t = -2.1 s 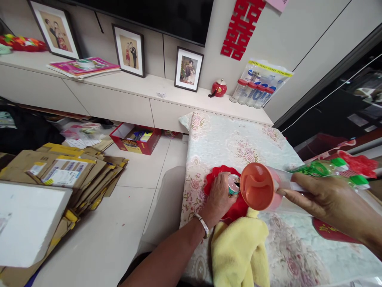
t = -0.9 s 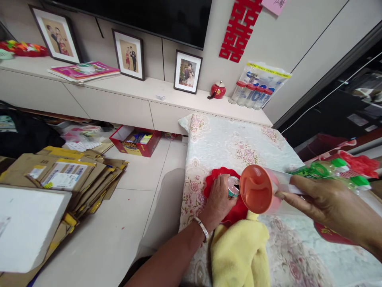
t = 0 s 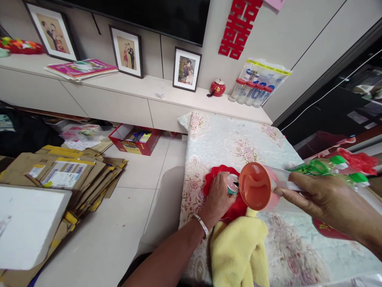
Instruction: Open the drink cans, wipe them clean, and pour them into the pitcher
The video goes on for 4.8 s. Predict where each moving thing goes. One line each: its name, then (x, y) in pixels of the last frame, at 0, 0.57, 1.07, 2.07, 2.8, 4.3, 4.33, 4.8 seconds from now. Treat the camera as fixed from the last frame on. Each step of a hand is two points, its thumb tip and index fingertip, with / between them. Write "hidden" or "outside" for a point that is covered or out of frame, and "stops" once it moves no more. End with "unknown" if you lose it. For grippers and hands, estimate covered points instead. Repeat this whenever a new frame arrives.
right hand: (281, 192)/(305, 199) (280, 190)/(302, 198) (280, 191)/(301, 197) (278, 190)/(298, 195) (278, 190)/(301, 196) (277, 190)/(298, 194) stops

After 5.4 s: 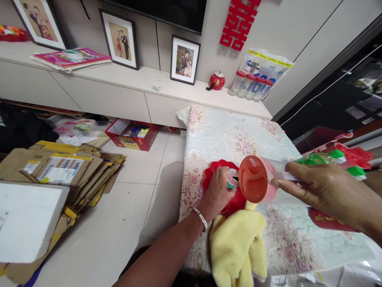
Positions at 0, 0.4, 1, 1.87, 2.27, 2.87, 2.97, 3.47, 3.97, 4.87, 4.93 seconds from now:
clear plastic pitcher with orange lid: (272, 182) (272, 182) (272, 182) (273, 182) (274, 182) (289, 176) (291, 175) (274, 157) stops

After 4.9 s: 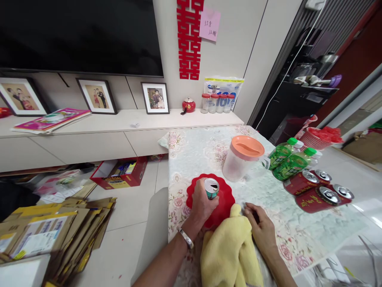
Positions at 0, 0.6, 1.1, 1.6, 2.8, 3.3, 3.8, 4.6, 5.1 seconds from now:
yellow cloth: (230, 250) (230, 250) (230, 250) (229, 250) (224, 237) (220, 238) (220, 234) (226, 235) (224, 239)
right hand: (246, 210)/(246, 206) (245, 210)/(244, 206) (248, 209)/(245, 206) (240, 224)/(238, 217) (219, 184)/(217, 191) (212, 198)/(216, 192) (223, 196)/(219, 194) (228, 200)/(221, 201) (225, 204)/(218, 203)

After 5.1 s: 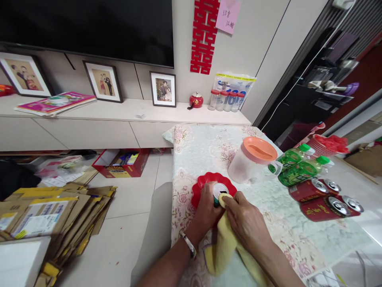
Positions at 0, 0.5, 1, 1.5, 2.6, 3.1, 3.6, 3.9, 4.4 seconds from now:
yellow cloth: (229, 240) (229, 230) (229, 226) (248, 238) (226, 223) (233, 229) (235, 231) (236, 240) (233, 238)
left hand: (225, 203)/(219, 185) (222, 201)/(219, 185) (223, 201)/(220, 185) (222, 202)/(218, 184) (211, 188)/(221, 190) (223, 201)/(218, 185) (225, 201)/(218, 184) (223, 203)/(218, 184) (226, 200)/(218, 184)
right hand: (232, 205)/(224, 204) (229, 191)/(226, 197) (229, 193)/(226, 196) (247, 200)/(238, 196) (221, 189)/(220, 196) (231, 199)/(227, 203) (230, 196)/(229, 200) (231, 205)/(224, 200) (230, 197)/(225, 190)

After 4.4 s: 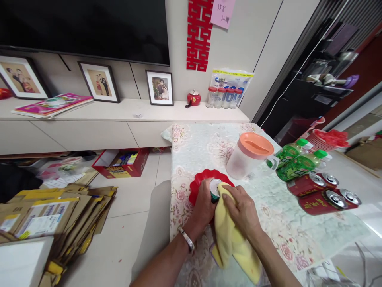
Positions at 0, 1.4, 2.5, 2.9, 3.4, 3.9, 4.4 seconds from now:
yellow cloth: (231, 233) (225, 230) (220, 229) (220, 230) (217, 231) stops
left hand: (223, 196)/(216, 181) (220, 195)/(215, 182) (210, 199)/(210, 176) (219, 199)/(213, 178) (215, 200)/(213, 177) (215, 200)/(214, 179) (217, 201)/(215, 185)
right hand: (227, 193)/(223, 187) (226, 194)/(223, 193) (222, 195)/(218, 194) (225, 196)/(220, 191) (224, 201)/(218, 197) (224, 198)/(221, 194) (224, 199)/(220, 202)

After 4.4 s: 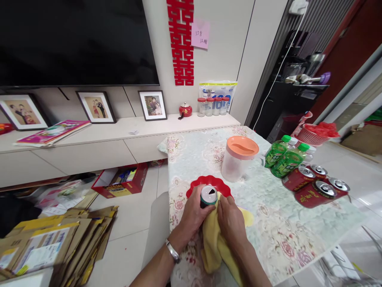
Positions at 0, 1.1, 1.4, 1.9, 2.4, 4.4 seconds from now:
yellow cloth: (217, 237) (218, 238) (218, 236) (221, 237) (218, 223) hidden
left hand: (213, 205)/(210, 189) (213, 206)/(212, 190) (211, 206)/(212, 190) (214, 205)/(211, 191) (215, 212)/(209, 185) (211, 221)/(212, 188)
right hand: (221, 203)/(217, 206) (217, 199)/(211, 202) (215, 195)/(210, 199) (224, 197)/(219, 193) (220, 204)/(215, 201) unknown

